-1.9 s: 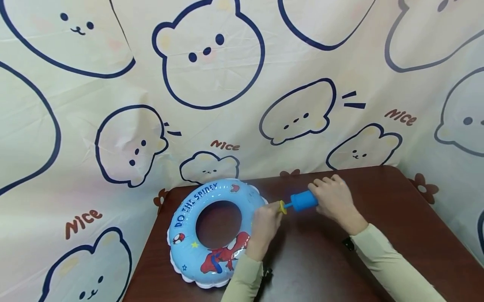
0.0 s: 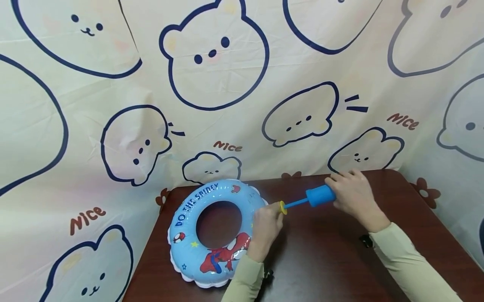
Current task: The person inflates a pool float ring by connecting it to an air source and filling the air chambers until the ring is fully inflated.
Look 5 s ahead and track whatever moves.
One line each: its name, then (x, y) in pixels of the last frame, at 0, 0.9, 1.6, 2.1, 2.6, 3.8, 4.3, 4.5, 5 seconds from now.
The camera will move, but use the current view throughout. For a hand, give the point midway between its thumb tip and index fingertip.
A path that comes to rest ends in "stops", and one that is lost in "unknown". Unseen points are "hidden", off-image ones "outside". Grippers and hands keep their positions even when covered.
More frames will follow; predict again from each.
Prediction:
blue hand air pump with yellow nozzle: (321, 195) (320, 198) (304, 201) (329, 191) (317, 195) (327, 193) (326, 193) (320, 194) (304, 200)
right hand: (324, 191) (321, 195) (302, 199) (336, 185) (317, 189) (332, 188) (331, 187) (322, 190) (298, 196)

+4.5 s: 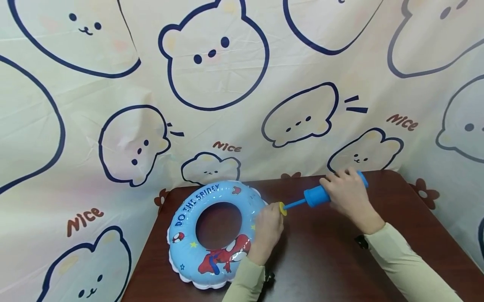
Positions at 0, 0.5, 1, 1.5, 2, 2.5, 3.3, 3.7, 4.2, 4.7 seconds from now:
blue hand air pump with yellow nozzle: (320, 195) (304, 201) (319, 194) (327, 193) (309, 198) (304, 198) (332, 188) (316, 194) (303, 201) (315, 196)
right hand: (322, 190) (298, 197) (323, 190) (330, 187) (303, 190) (299, 192) (337, 179) (316, 187) (295, 195) (315, 192)

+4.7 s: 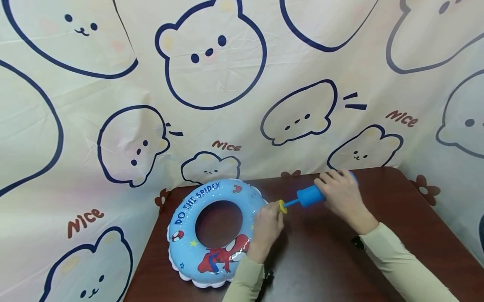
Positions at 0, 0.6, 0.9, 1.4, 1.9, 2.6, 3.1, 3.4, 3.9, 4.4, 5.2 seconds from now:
blue hand air pump with yellow nozzle: (315, 194) (331, 184) (319, 190) (304, 196) (302, 197) (333, 184) (320, 193) (313, 197) (302, 201) (303, 200) (336, 189)
right hand: (315, 190) (335, 176) (320, 181) (298, 189) (298, 194) (339, 178) (321, 185) (310, 192) (295, 198) (298, 196) (342, 183)

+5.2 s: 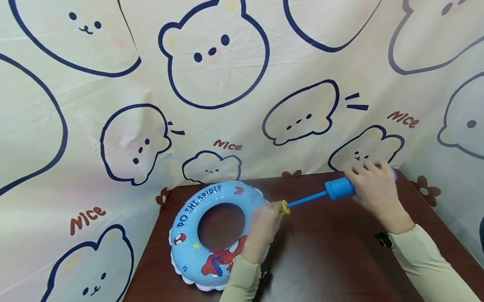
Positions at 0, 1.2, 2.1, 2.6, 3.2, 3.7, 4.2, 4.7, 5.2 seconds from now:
blue hand air pump with yellow nozzle: (337, 189) (300, 196) (331, 184) (317, 189) (302, 195) (312, 191) (334, 183) (321, 188) (308, 191)
right hand: (344, 183) (293, 192) (337, 178) (315, 182) (294, 190) (311, 186) (340, 176) (323, 179) (303, 186)

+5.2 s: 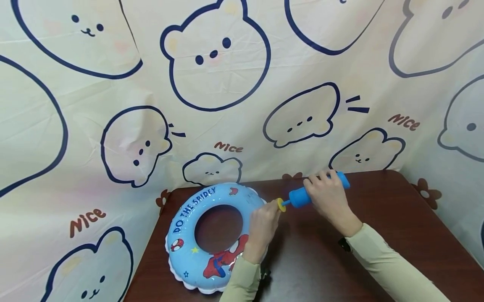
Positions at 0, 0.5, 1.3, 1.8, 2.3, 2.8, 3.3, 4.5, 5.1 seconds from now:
blue hand air pump with yellow nozzle: (309, 194) (302, 198) (334, 190) (321, 193) (310, 197) (312, 195) (329, 189) (304, 196) (333, 188)
right hand: (304, 188) (293, 193) (339, 185) (322, 186) (303, 193) (309, 192) (333, 182) (299, 193) (339, 182)

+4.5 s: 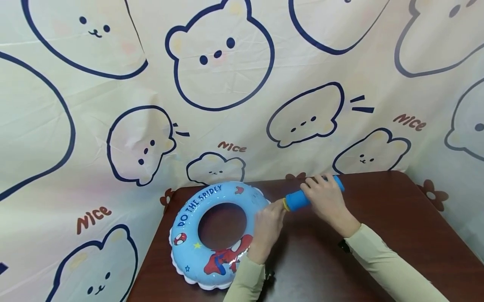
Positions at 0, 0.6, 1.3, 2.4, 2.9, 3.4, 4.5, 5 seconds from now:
blue hand air pump with yellow nozzle: (308, 196) (337, 188) (324, 195) (327, 189) (335, 187) (318, 194) (327, 187) (331, 185)
right hand: (302, 193) (343, 182) (324, 190) (331, 182) (342, 178) (316, 186) (331, 178) (336, 173)

